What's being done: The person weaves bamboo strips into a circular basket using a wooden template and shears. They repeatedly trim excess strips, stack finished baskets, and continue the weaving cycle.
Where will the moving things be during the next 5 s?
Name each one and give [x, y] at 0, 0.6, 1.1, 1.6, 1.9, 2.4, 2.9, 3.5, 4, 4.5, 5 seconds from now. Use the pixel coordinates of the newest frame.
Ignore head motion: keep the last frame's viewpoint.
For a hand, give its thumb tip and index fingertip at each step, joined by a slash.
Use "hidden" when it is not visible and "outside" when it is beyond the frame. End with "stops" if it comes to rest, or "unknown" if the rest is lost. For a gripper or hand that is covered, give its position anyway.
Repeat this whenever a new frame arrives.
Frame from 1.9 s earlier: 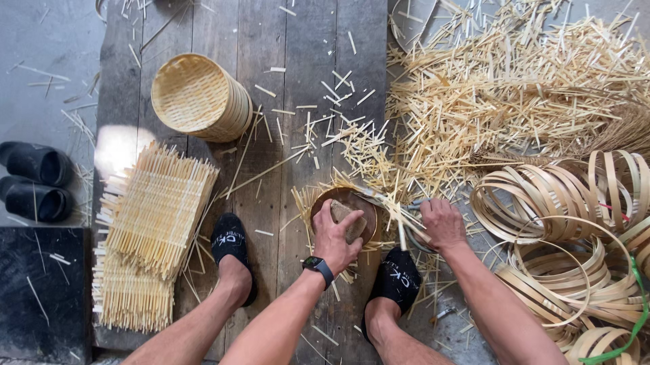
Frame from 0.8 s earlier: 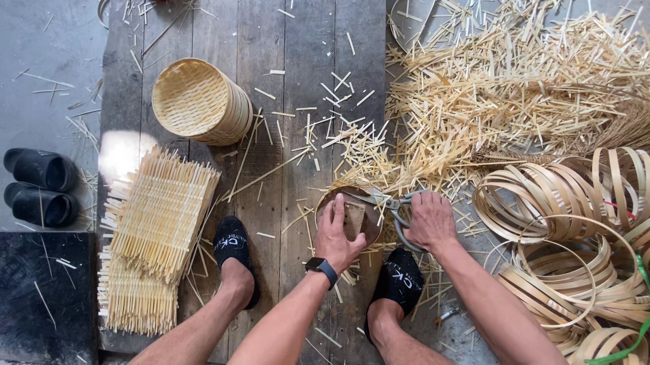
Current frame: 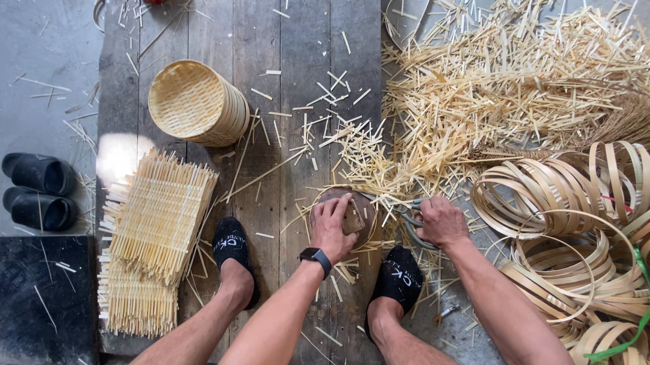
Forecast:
metal shears: [408, 215] [394, 206] [436, 189] [446, 202] stops
round wooden template with block handle: [344, 217] [347, 218] [344, 218] [357, 228] [358, 227] [357, 229] [354, 230] [351, 227] [355, 227] [373, 226] [390, 247]
shallow round woven bamboo basket: [344, 217] [347, 218] [344, 219] [355, 229] [357, 228] [357, 230] [354, 230] [351, 227] [341, 222] [347, 217] [330, 215]
left hand: [353, 237]/[349, 194] [358, 245]/[364, 209] [362, 240]/[352, 197] [354, 197]/[349, 191] [356, 197]/[351, 191] [354, 197]/[352, 192] [327, 224]/[326, 223] [334, 243]/[339, 244] [334, 235]/[332, 221] [331, 204]/[336, 201] [318, 209]/[304, 197]
right hand: [420, 214]/[429, 210] [409, 220]/[424, 204] [431, 205]/[453, 211] [386, 218]/[385, 216] [384, 220]/[386, 219] [383, 220]/[387, 220] [384, 233]/[385, 238] [379, 240]/[381, 244] [381, 237]/[388, 222] [377, 239]/[389, 225] [406, 255]/[393, 247]

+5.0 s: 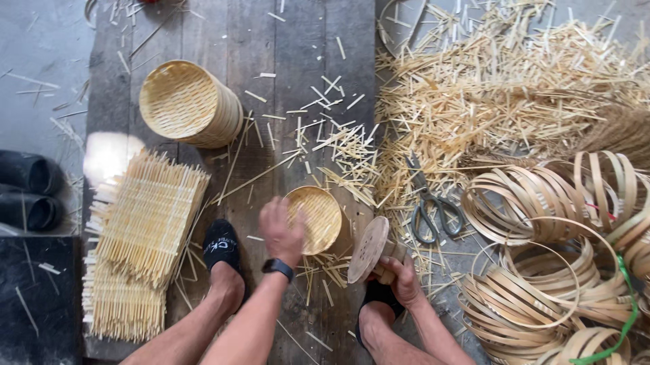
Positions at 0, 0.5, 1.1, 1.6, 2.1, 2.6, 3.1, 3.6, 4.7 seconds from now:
round wooden template with block handle: [371, 251] [375, 252] [379, 251] [364, 245] [327, 237] stops
shallow round woven bamboo basket: [312, 220] [275, 158] [184, 102] [189, 105] [189, 105] [189, 105] [180, 97] [171, 97] [157, 104]
left hand: [300, 214]/[286, 202] [262, 199]/[273, 184] [193, 142]/[199, 132] [322, 221]/[321, 213] [236, 191]/[237, 189] [145, 116]/[126, 111] [130, 111]/[128, 102] [130, 108]/[139, 112] [185, 231]/[147, 212]
right hand: [386, 259]/[374, 251] [394, 259]/[381, 251] [398, 257]/[388, 245] [395, 237]/[371, 231] [369, 236]/[372, 223] [196, 100]/[201, 88] [188, 78]/[189, 75] [183, 79]/[184, 73] [339, 222]/[347, 212]

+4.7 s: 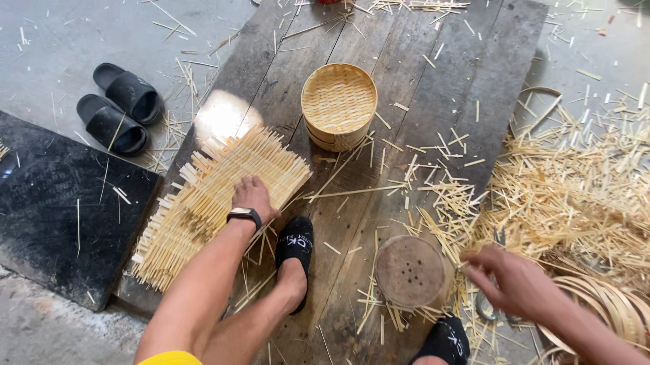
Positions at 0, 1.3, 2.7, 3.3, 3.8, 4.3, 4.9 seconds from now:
woven bamboo mat: [244, 180] [400, 270] [446, 293] stops
thin bamboo hoop: hidden outside [551, 330] [479, 315] [458, 320] [462, 290] [458, 269]
left hand: [279, 212]/[254, 178] [377, 264]/[361, 243] [500, 298]/[508, 303] [472, 274]/[459, 287] [461, 274]/[440, 287] [425, 245]/[425, 271] [415, 239]/[416, 264]
right hand: [467, 273]/[465, 265] [442, 295]/[442, 285] outside [592, 335]/outside [538, 319]/[551, 360] [568, 313]/[523, 314] [548, 318]/[506, 321]

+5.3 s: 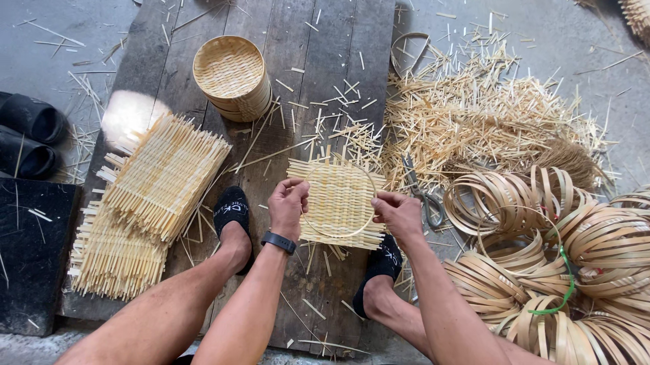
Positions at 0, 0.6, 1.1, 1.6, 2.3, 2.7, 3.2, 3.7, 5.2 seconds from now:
woven bamboo mat: [335, 203] [335, 203] [335, 203] [335, 203] [335, 203] [334, 183] [331, 181] [332, 182] [329, 202]
thin bamboo hoop: [339, 201] [335, 208] [335, 210] [334, 209] [332, 210] [338, 204] [333, 202] [332, 203] [329, 209]
left hand: [306, 184]/[303, 182] [307, 197]/[303, 191] [309, 202]/[306, 197] [304, 199]/[302, 194] [303, 195]/[300, 190] [330, 168]/[330, 165] [329, 166]/[326, 168] [327, 160]/[325, 164] [302, 184]/[300, 194]
right hand: [373, 200]/[375, 194] [366, 205]/[369, 202] [368, 208]/[370, 205] [365, 206]/[367, 204] [364, 201]/[366, 198] [319, 229]/[321, 185] [331, 187]/[335, 168] [338, 164]/[334, 164] [310, 169]/[318, 174]

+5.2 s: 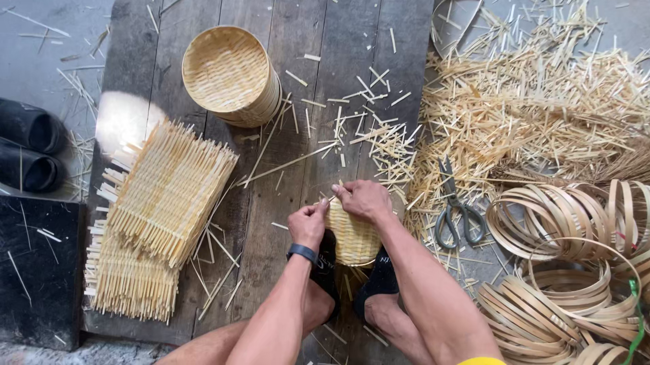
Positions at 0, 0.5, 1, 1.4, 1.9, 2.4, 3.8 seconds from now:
metal shears: [454, 208] [454, 208] [454, 208] [452, 212] [450, 249] [436, 236] [434, 228]
round wooden template with block handle: hidden hidden [370, 236] [366, 232] [379, 226] [386, 227] [389, 225]
woven bamboo mat: [355, 225] [348, 232] [370, 236] [366, 230] [381, 227] [387, 228] [386, 224]
left hand: [324, 202]/[322, 212] [355, 225]/[350, 197] [357, 281]/[365, 271] [382, 241]/[342, 213] [367, 244]/[386, 202] [407, 243]/[386, 208] [398, 247]/[386, 209]
right hand: [332, 189]/[343, 189] [466, 194]/[473, 198] [461, 253]/[466, 247] [448, 242]/[463, 229] [441, 262]/[457, 251] [450, 246]/[455, 243] [448, 233]/[452, 231]

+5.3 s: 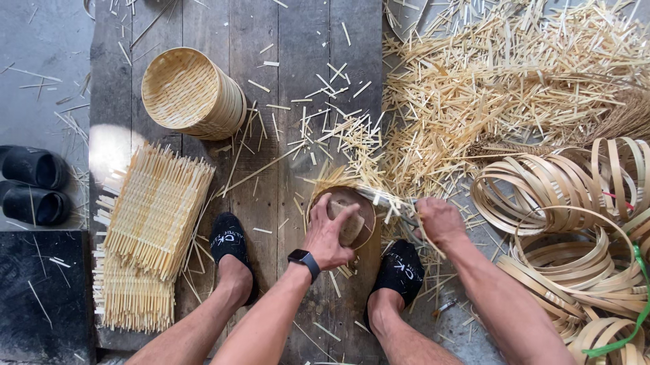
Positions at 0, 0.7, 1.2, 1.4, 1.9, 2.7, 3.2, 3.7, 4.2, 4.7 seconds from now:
metal shears: [400, 208] [406, 205] [399, 211] [400, 213] [404, 211] [460, 207] [464, 168] [418, 183] stops
round wooden template with block handle: [342, 218] [341, 218] [343, 222] [342, 220] [342, 221] [333, 203] [340, 211] [344, 225] [351, 228] [350, 232]
woven bamboo mat: [342, 215] [341, 218] [343, 222] [342, 220] [342, 221] [333, 203] [340, 211] [344, 225] [351, 228] [350, 232]
left hand: [342, 251]/[354, 207] [343, 245]/[357, 212] [341, 249]/[363, 219] [339, 247]/[363, 219] [350, 242]/[346, 195] [349, 218]/[312, 182] [356, 234]/[325, 192] [333, 198]/[324, 190] [351, 196]/[347, 190] [322, 227]/[320, 223]
right hand: [418, 220]/[425, 212] [421, 212]/[429, 208] [406, 221]/[424, 209] [418, 215]/[424, 211] [422, 212]/[429, 211] [450, 220]/[473, 221] [453, 174]/[475, 181] [409, 206]/[428, 195] [379, 217]/[381, 213] [377, 235]/[382, 228]

